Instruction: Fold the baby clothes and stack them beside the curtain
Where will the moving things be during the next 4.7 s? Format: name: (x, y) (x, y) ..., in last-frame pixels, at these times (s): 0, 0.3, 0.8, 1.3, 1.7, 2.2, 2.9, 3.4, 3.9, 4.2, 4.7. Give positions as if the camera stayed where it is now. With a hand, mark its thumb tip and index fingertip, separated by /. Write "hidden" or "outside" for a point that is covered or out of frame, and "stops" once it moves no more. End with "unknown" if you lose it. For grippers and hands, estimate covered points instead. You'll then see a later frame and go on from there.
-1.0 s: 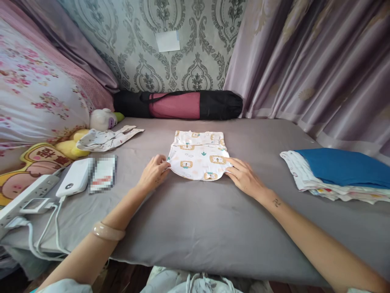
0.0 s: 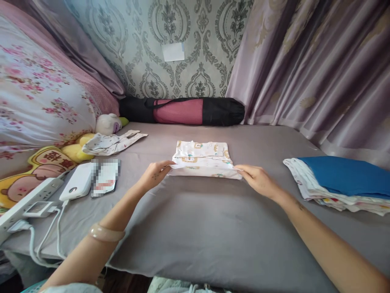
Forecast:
white lion-print baby shirt: (204, 161) (203, 157) (205, 154) stops
left hand: (171, 167)/(175, 165) (177, 151)/(178, 150) (179, 144)/(181, 144) (180, 143)/(181, 143) (179, 143)/(177, 143) (193, 154)/(191, 150) (204, 152)/(203, 145) (201, 151)/(198, 144) (191, 149)/(186, 144) (187, 149)/(183, 144) (186, 147)/(182, 142)
right hand: (240, 171)/(232, 169) (233, 153)/(228, 152) (229, 145)/(227, 144) (227, 145)/(227, 144) (227, 144)/(230, 145) (228, 158)/(232, 155) (206, 152)/(204, 145) (206, 151)/(205, 145) (215, 150)/(218, 144) (218, 150)/(222, 144) (220, 148)/(222, 142)

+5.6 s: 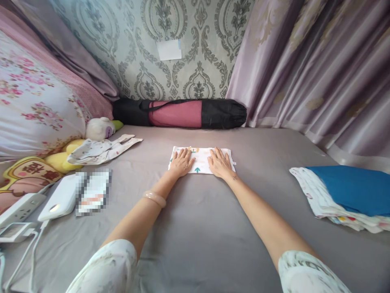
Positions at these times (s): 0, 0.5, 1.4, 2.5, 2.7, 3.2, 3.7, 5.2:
left hand: (194, 158)/(192, 150) (197, 157)/(194, 150) (197, 157)/(198, 151) (166, 158)/(167, 154) stops
right hand: (210, 157)/(211, 150) (208, 156)/(209, 149) (201, 157)/(202, 150) (188, 154)/(190, 147) (185, 154)/(187, 149) (180, 153)/(183, 148) (177, 154)/(179, 149) (200, 154)/(202, 148)

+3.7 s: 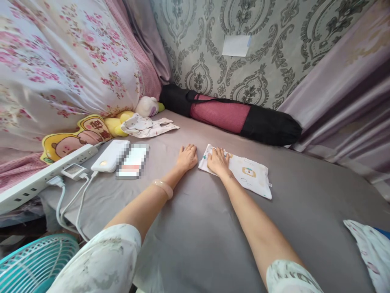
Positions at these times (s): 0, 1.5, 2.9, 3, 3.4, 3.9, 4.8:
white lion-print baby shirt: (235, 170) (232, 169) (231, 167) (231, 168) (231, 169) (230, 169) (247, 151)
left hand: (195, 152)/(198, 150) (197, 153)/(197, 151) (205, 150)/(203, 144) (217, 156)/(217, 148) (223, 163)/(220, 156) (217, 152)/(216, 151) (225, 133)/(224, 131)
right hand: (209, 154)/(212, 149) (235, 163)/(236, 156) (255, 169)/(258, 162) (251, 170)/(255, 163) (249, 170)/(253, 164) (253, 165)/(250, 162) (279, 155)/(277, 151)

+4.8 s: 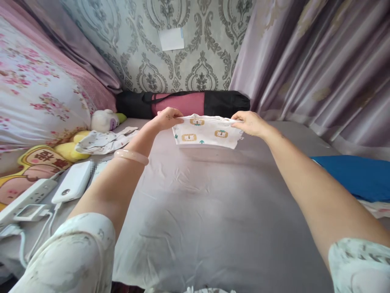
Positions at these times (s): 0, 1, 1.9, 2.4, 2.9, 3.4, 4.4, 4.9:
white lion-print baby shirt: (207, 132) (206, 160) stops
left hand: (183, 121)/(183, 120) (186, 161)/(188, 163) (199, 155)/(195, 152) (192, 152)/(188, 146) (189, 154)/(186, 150) (195, 157)/(192, 151) (200, 158)/(197, 152) (181, 155)/(183, 150)
right hand: (232, 125)/(230, 123) (231, 164)/(224, 165) (216, 154)/(215, 148) (222, 151)/(223, 145) (222, 154)/(223, 148) (215, 155)/(215, 149) (205, 156)/(205, 149) (197, 154)/(198, 148)

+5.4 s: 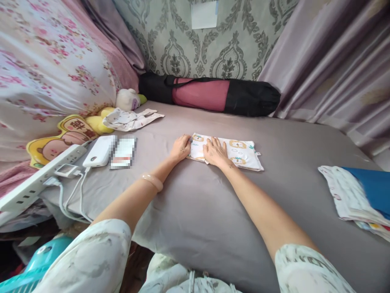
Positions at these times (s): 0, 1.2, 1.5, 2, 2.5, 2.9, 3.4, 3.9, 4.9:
left hand: (188, 142)/(193, 139) (187, 136)/(191, 134) (200, 149)/(203, 141) (203, 155)/(203, 142) unknown
right hand: (205, 145)/(207, 139) (197, 139)/(197, 131) (207, 148)/(208, 139) (216, 145)/(219, 138) (226, 145)/(228, 139) (229, 148)/(230, 143) (240, 149)/(241, 143) (255, 151)/(256, 157) (253, 155)/(253, 155)

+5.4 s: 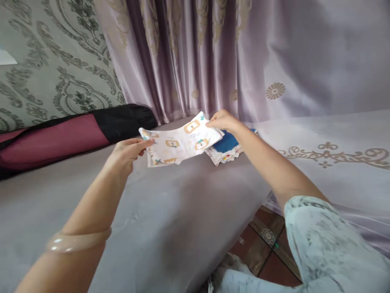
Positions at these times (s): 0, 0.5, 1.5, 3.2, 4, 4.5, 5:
white lion-print baby shirt: (181, 144) (227, 128) (226, 134) hidden hidden (192, 147) (192, 147)
cream patterned baby garment: outside outside outside outside outside outside (64, 186)
right hand: (202, 129)/(204, 128) (243, 108)/(250, 104) (241, 121)/(241, 120) unknown

